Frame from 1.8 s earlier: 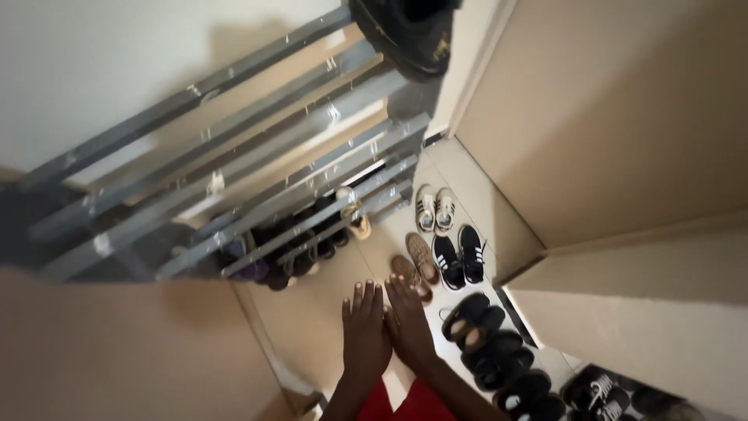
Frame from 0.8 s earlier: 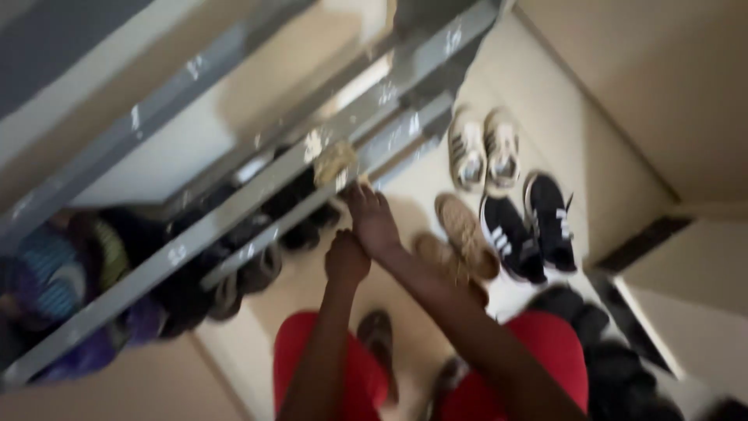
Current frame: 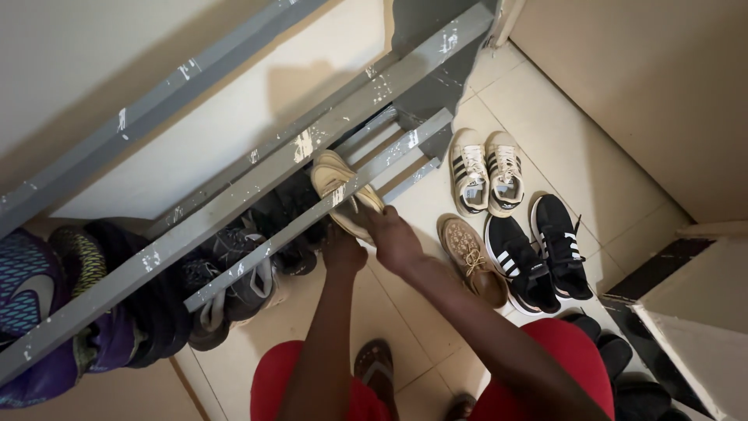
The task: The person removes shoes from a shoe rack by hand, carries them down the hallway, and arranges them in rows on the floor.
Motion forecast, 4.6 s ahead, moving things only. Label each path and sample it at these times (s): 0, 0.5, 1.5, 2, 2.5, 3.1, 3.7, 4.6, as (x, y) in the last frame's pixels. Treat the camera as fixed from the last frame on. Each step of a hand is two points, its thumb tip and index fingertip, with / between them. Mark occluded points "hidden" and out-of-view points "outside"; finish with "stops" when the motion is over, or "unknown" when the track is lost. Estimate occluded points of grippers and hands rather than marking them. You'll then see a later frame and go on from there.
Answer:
cream sneaker: (347, 196) (350, 185) (437, 215) (454, 221) (467, 257) (456, 288) (539, 262) (645, 213)
cream sneaker: hidden hidden (338, 194) (373, 210) (403, 228) (417, 252) (504, 208) (604, 172)
left hand: (358, 248)/(346, 217) (359, 219)/(342, 206) (370, 239)/(351, 205) (389, 241)/(385, 223) (400, 255)/(406, 228) (420, 268)/(429, 249) (481, 234)/(474, 204) (503, 297)/(502, 276)
right hand: (382, 240)/(366, 209) (368, 242)/(364, 216) (420, 264)/(425, 231) (421, 261)/(430, 228) (420, 262)/(434, 237) (429, 284)/(416, 242) (537, 237)/(527, 217) (579, 202)/(599, 193)

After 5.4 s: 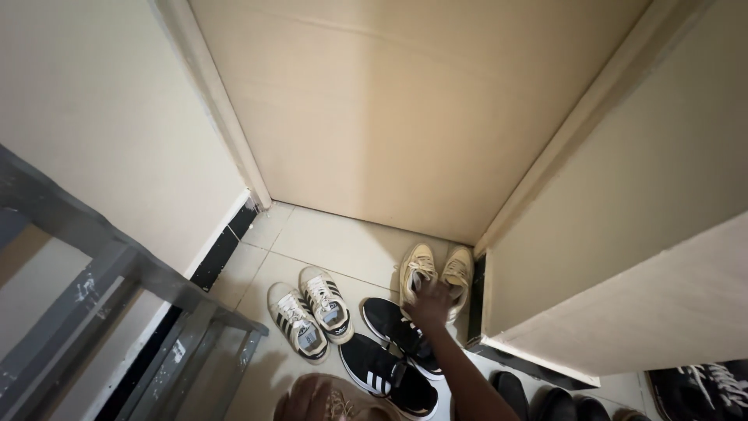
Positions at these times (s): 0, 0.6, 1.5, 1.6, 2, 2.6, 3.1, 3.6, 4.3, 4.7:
cream sneaker: (456, 278) (481, 307) stops
cream sneaker: (417, 275) (435, 302) stops
black lace-up shoe: outside outside outside outside outside outside outside (321, 350) (379, 267) (381, 278)
black lace-up shoe: outside outside outside outside outside outside (293, 399) (355, 333) (410, 263) (411, 283)
left hand: (342, 405)/(324, 369) (340, 354)/(316, 320) outside outside outside outside outside (344, 400)/(341, 381) (389, 314)/(396, 298) (390, 300)/(396, 289)
right hand: (402, 304)/(425, 277) (359, 343)/(381, 308) outside outside outside outside outside (359, 386)/(359, 378) (402, 306)/(406, 299) (406, 318)/(405, 313)

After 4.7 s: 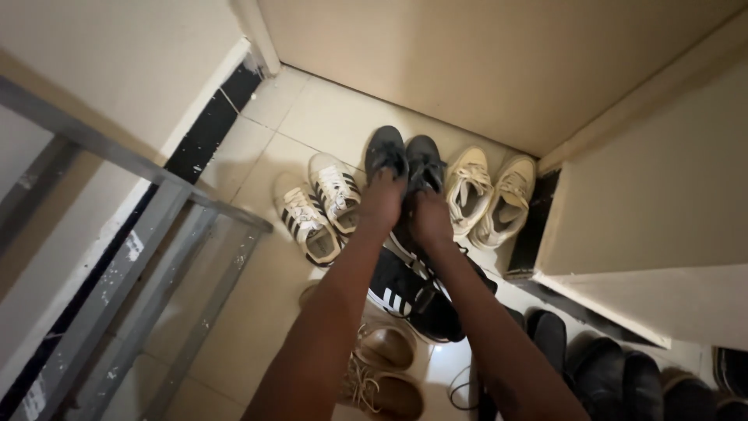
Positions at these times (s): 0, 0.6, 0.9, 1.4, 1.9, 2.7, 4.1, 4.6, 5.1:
black lace-up shoe: (386, 164) (404, 250) stops
black lace-up shoe: (423, 173) (433, 265) stops
left hand: (394, 191)/(403, 178) (402, 212)/(392, 174) (393, 206)/(379, 168) (316, 234)/(285, 192) (192, 373)/(142, 353) outside outside outside outside
right hand: (411, 212)/(411, 205) (402, 213)/(420, 180) (393, 205)/(412, 173) (325, 233)/(336, 195) (191, 377)/(182, 334) outside outside outside (334, 412)/(320, 416)

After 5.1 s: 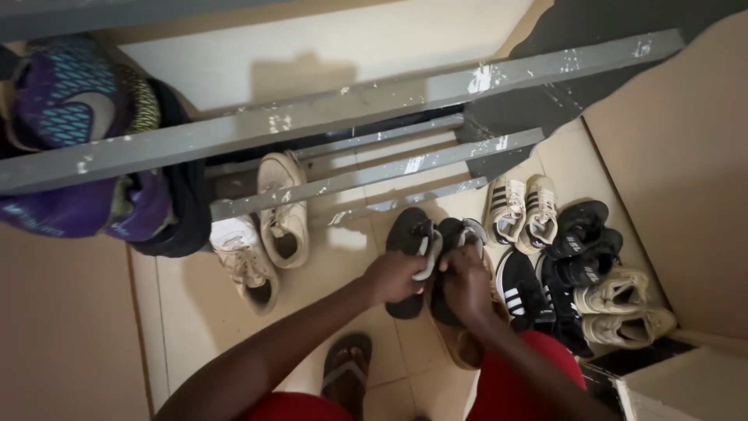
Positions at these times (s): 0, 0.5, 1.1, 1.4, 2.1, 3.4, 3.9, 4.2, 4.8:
dark grey ankle boot: (410, 260) (431, 238) (437, 231) (422, 227) (421, 224) (398, 222) stops
dark grey ankle boot: (457, 263) (472, 253) (480, 250) (457, 252) (441, 257) (422, 252) stops
white sneaker: (245, 263) (245, 263) (245, 263) (245, 263) (245, 263) (245, 263) (207, 209) (195, 207) (195, 228)
white sneaker: (283, 210) (283, 210) (283, 210) (283, 210) (283, 210) (283, 210) (283, 210) (252, 182) (248, 208)
pair of brown lace-up shoes: (470, 337) (470, 337) (470, 337) (474, 300) (461, 316) (434, 326) stops
left hand: (422, 287)/(420, 273) (417, 264)/(423, 248) (413, 280)/(424, 256) (420, 284)/(430, 259) (405, 280)/(409, 261) (277, 276)/(268, 265) (251, 270)/(241, 245) (245, 260)/(247, 236) (263, 269)/(252, 242)
right hand: (454, 270)/(447, 262) (437, 263)/(435, 256) (434, 270)/(433, 266) (459, 308)/(478, 294) (447, 332)/(452, 319) (415, 267)/(415, 258) (292, 248)/(275, 225) (280, 245)/(261, 225) (262, 263)/(249, 245)

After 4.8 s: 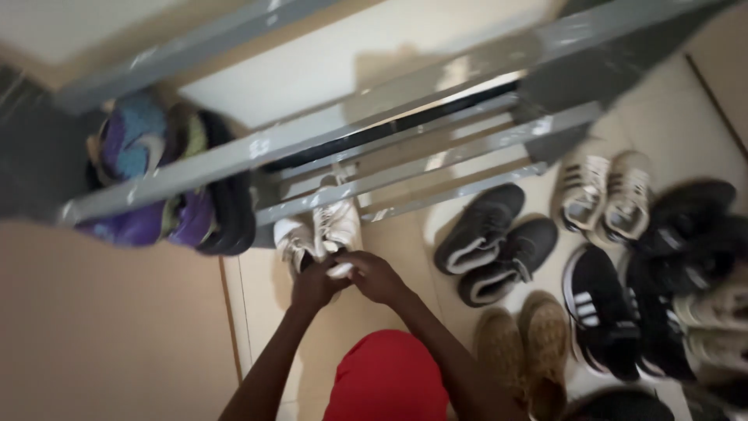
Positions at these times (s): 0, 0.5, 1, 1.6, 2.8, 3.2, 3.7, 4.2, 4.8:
white sneaker: (298, 251) outside outside outside outside outside outside outside outside
white sneaker: (338, 228) (446, 314) outside outside outside outside outside outside outside
left hand: (352, 280)/(341, 255) (415, 392)/(395, 345) outside outside outside outside outside outside outside
right hand: (352, 275)/(339, 260) (407, 320)/(406, 331) outside outside outside outside outside outside outside

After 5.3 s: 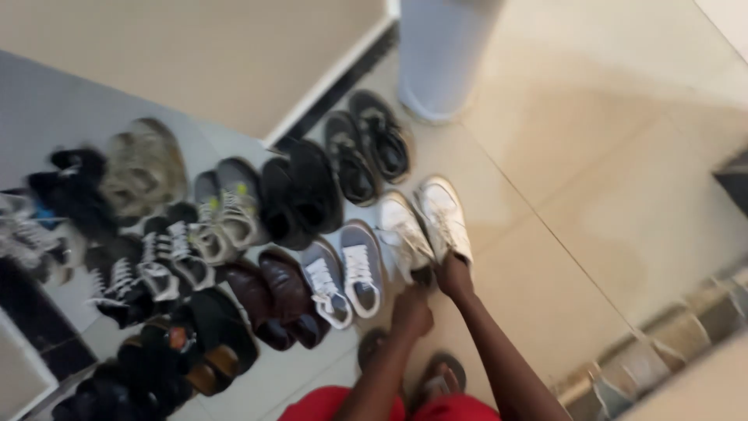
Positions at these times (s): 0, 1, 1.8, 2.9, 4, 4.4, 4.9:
white sneaker: (406, 237) outside hidden hidden hidden hidden hidden
white sneaker: (444, 225) outside outside hidden hidden hidden hidden
left hand: (418, 304)/(418, 281) outside unknown
right hand: (428, 261)/(443, 244) outside unknown

